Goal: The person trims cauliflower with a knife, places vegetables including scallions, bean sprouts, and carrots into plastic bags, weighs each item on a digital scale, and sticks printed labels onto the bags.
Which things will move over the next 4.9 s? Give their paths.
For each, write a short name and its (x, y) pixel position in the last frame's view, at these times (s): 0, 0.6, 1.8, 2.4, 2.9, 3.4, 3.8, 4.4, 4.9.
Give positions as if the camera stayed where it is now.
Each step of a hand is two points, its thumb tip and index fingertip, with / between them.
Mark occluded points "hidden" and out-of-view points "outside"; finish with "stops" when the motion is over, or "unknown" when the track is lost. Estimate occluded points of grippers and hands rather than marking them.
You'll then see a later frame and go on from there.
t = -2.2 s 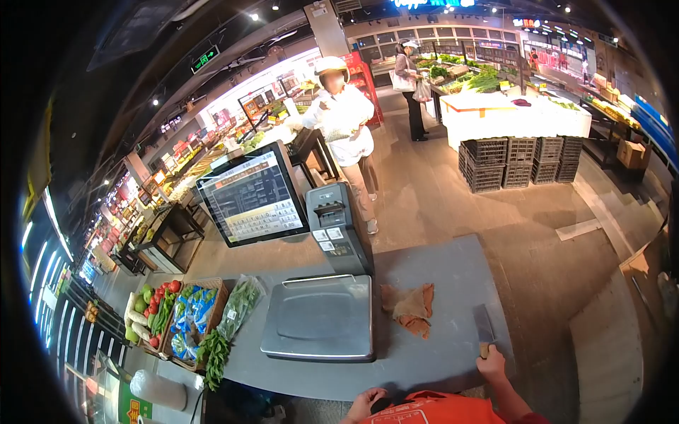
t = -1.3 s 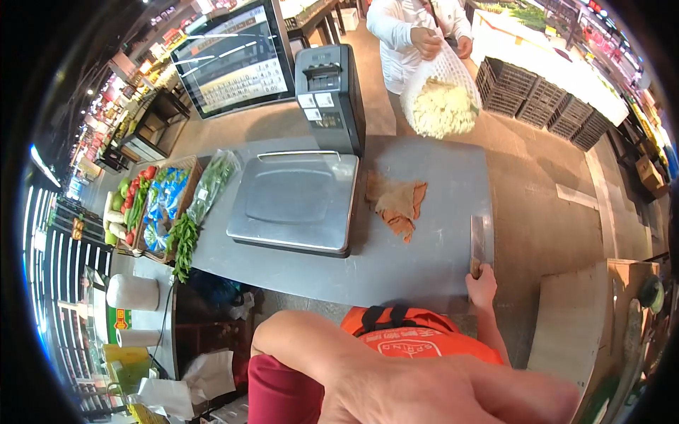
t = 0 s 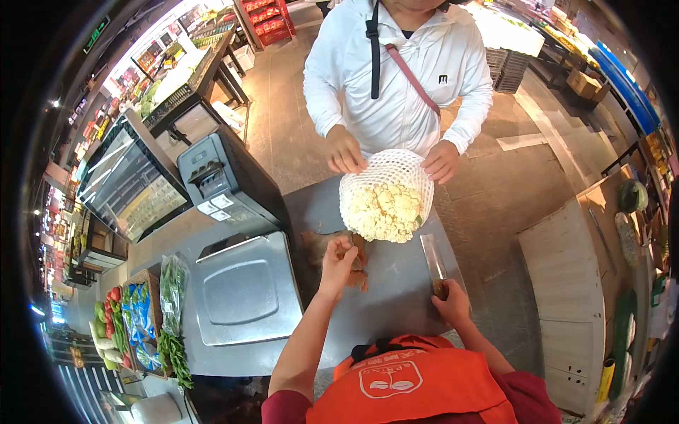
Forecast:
cauliflower head: (384, 209) (387, 197) (387, 195) (385, 195) (385, 198) (385, 224) (393, 246) (378, 221) (388, 226)
white foam net sleeve: (388, 170) (389, 166) (391, 163) (396, 162) (388, 162) (388, 189) (400, 219) (399, 236) (399, 246)
wooden-handled knife: (433, 265) (439, 280) stops
left hand: (353, 249)/(348, 241) (344, 217)/(342, 214) (341, 183)/(343, 184) (348, 197)/(346, 185) (348, 202)/(348, 195) (340, 230)/(349, 223) (353, 264)/(368, 257) (336, 237)/(353, 246) (341, 279)/(332, 264)
right hand: (435, 296)/(446, 284) (428, 209)/(430, 209) (429, 188)/(423, 190) (425, 187)/(420, 190) (416, 192)/(415, 194) (420, 208)/(414, 211) (428, 214)/(423, 218) (385, 179)/(396, 183) (402, 190)/(417, 193)

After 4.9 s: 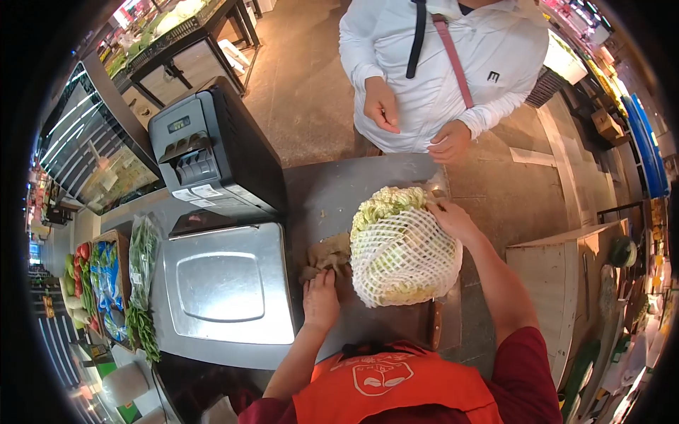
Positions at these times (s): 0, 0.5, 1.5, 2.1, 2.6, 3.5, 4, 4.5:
cauliflower head: (403, 242) (410, 268) (407, 275) (410, 277) (408, 278) (407, 277) stops
white foam net sleeve: (403, 258) (394, 287) (363, 295) stops
wooden-handled knife: (437, 318) (437, 318) (458, 292) (429, 274) (413, 271) (415, 272) stops
brown cleaning rag: (328, 260) (314, 283) stops
left hand: (337, 288)/(329, 269) (396, 254)/(395, 225) (337, 286)/(346, 282) (390, 281)/(386, 266) stops
right hand: (428, 204)/(438, 205) (433, 276)/(429, 280) (452, 322)/(459, 313) (435, 324)/(438, 316) (422, 318)/(428, 312) stops

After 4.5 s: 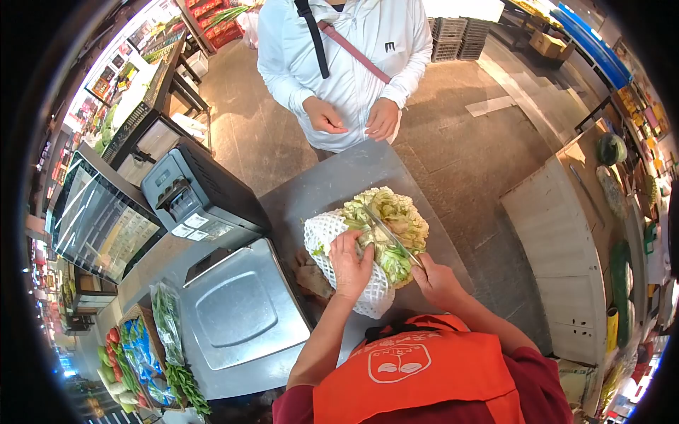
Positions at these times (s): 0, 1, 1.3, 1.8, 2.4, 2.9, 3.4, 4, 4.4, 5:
wooden-handled knife: (390, 233) (394, 233) (397, 240) (396, 226) (415, 226) (429, 219) (399, 233) (433, 258) (455, 261) (455, 261)
right hand: (414, 270)/(420, 264) (414, 271)/(420, 266) (414, 271)/(421, 266) (419, 267)/(423, 260) (435, 262)/(438, 251) (435, 252)/(431, 258) (420, 266)/(425, 267) (429, 282)/(436, 268) (382, 286)/(389, 274) (404, 254)/(402, 262)

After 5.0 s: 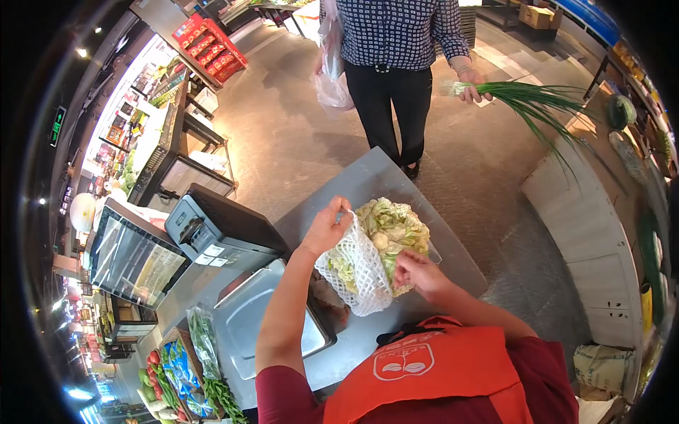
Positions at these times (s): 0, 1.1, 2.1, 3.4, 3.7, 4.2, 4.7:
white foam net sleeve: (355, 267) (353, 291) stops
wooden-handled knife: (434, 254) (404, 254) (393, 254) (435, 267) (435, 267) hidden hidden
bunch of scallions: (515, 95) (515, 95) (515, 95) (493, 125) (486, 114) (260, 308) (241, 343)
left hand: (349, 216)/(346, 212) (371, 263)/(356, 245) (370, 262)/(356, 248) (359, 278)/(347, 261) (340, 316)/(327, 306) (320, 346)/(310, 328) (260, 371)/(258, 365)
right hand: (397, 261)/(396, 269) (431, 285)/(434, 272) (407, 268)/(419, 266) (461, 130)/(457, 118) (465, 107)/(458, 104) (259, 294)/(259, 294) (253, 367)/(258, 366)

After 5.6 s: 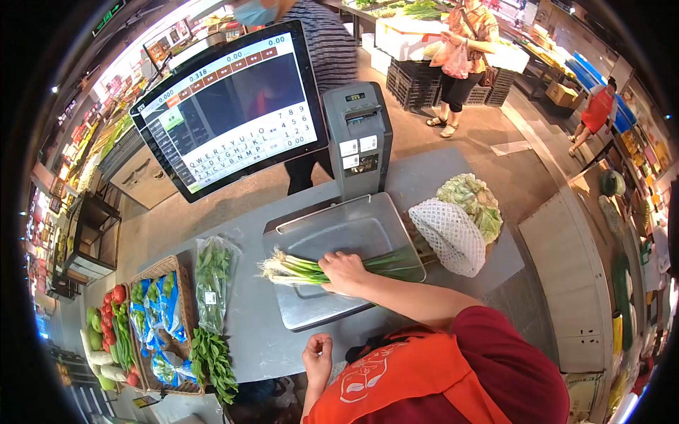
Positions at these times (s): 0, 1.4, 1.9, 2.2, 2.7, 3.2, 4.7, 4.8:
bunch of scallions: (337, 270) (304, 292) (327, 280) (321, 287) (307, 289) (313, 286) (276, 305) (264, 334)
clear plastic bag: hidden hidden hidden hidden (111, 291) (111, 291) (213, 301) (221, 304)
left hand: (328, 339)/(328, 338) (304, 356)/(312, 359) (337, 365)/(339, 364) (324, 381)/(326, 380) outside outside (222, 331)/(224, 328) (251, 344)/(254, 343)
right hand: (328, 286)/(328, 268) (235, 218)/(215, 191) (325, 278)/(318, 245) (328, 294)/(314, 260) (324, 285)/(315, 257) (322, 287)/(319, 263) (240, 323)/(239, 319) (232, 318)/(231, 311)

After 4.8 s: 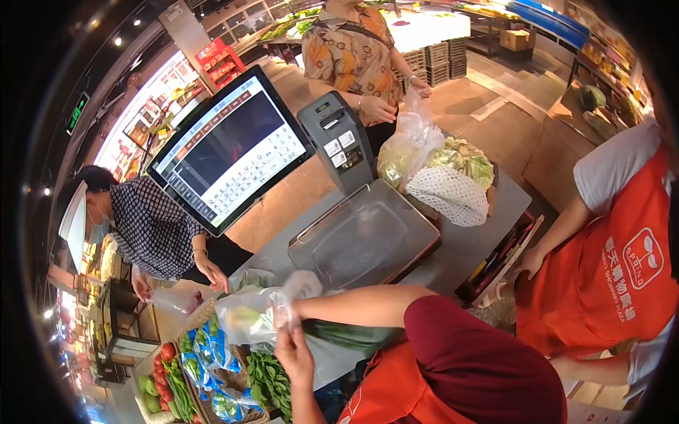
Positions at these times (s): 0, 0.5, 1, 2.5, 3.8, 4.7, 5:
bunch of scallions: (308, 326) (290, 319) (314, 301) (273, 318) (262, 310) (240, 332) (255, 323)
clear plastic bag: (263, 310) (288, 308) (329, 293) (275, 307) (260, 300) (241, 311) (260, 308)
printed price label: hidden hidden hidden hidden (259, 288) (234, 294) (259, 297)
left hand: (295, 328)/(298, 328) (274, 343)/(262, 331) (323, 321)/(320, 313) (283, 324)/(284, 320) (284, 348)/(290, 325) (249, 332)/(252, 327) (261, 327)/(256, 322)
right hand: (277, 323)/(275, 318) (272, 304)/(268, 301) (333, 318)/(326, 301) (329, 315)/(309, 310) (265, 281)/(274, 270) (330, 291)/(324, 284) (351, 295)/(347, 291)

